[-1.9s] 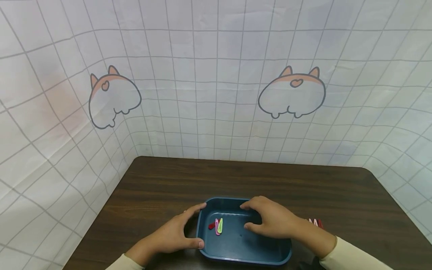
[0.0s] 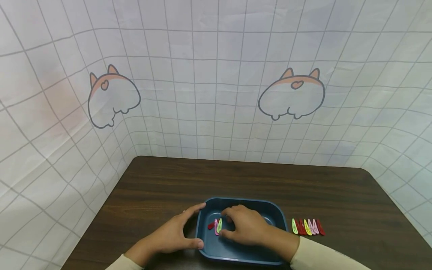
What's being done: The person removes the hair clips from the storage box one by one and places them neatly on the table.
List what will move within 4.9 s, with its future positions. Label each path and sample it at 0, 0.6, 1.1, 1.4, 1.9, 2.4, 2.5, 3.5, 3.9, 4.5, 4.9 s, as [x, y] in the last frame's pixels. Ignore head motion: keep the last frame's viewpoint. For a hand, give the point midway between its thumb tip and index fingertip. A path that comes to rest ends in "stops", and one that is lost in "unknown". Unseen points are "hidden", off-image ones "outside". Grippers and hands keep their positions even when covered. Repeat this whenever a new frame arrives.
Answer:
light green hair clip: [219, 226] [220, 226] [220, 226] [220, 227] [223, 227] [227, 226] [228, 226] [243, 220] [250, 217] [263, 214] [270, 213]
right hand: [219, 221] [218, 222] [218, 223] [218, 223] [220, 223] [224, 223] [225, 223] [240, 217] [247, 213] [259, 211] [265, 210]

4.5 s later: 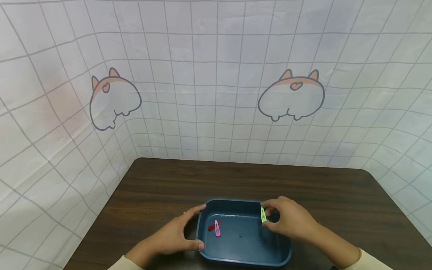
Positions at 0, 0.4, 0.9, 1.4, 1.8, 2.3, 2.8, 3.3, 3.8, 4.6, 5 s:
light green hair clip: [263, 215] [271, 214] [282, 212] [291, 215] [301, 215] [312, 217] [320, 218] [325, 223] [326, 227] stops
right hand: [259, 212] [266, 212] [276, 210] [286, 212] [295, 212] [305, 213] [313, 217] [317, 220] [318, 224] stops

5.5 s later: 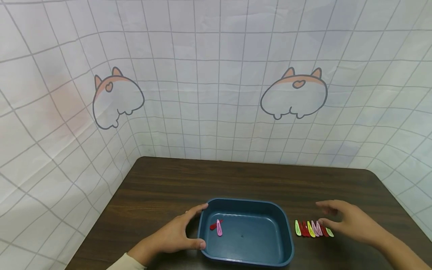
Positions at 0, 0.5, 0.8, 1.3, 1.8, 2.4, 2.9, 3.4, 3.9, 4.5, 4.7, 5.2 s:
right hand: [312, 210] [296, 201] [288, 200] [275, 202] [261, 206] [248, 209] [239, 213] [231, 216] [224, 219] [219, 223] stops

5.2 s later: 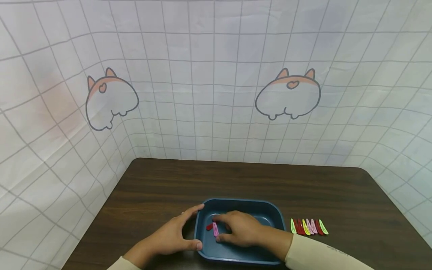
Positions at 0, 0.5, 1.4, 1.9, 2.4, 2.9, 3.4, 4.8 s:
bright pink hair clip: [215, 229] [216, 231] [218, 231] [224, 227] [235, 223] [246, 219] [258, 217] [288, 217]
right hand: [213, 225] [213, 226] [215, 227] [221, 223] [232, 220] [243, 216] [254, 214] [283, 214]

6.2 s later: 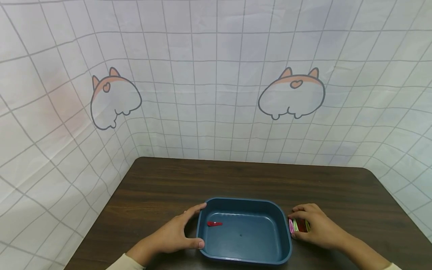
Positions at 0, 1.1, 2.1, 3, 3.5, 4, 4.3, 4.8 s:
right hand: [286, 222] [273, 204] [246, 215] [224, 225] [218, 227] stops

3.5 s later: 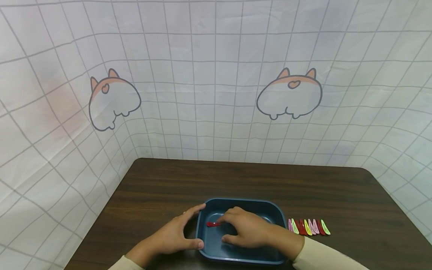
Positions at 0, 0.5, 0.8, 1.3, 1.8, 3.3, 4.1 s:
red hair clip: [213, 224] [213, 225] [213, 224] [215, 225] [219, 229] [221, 230] [226, 229]

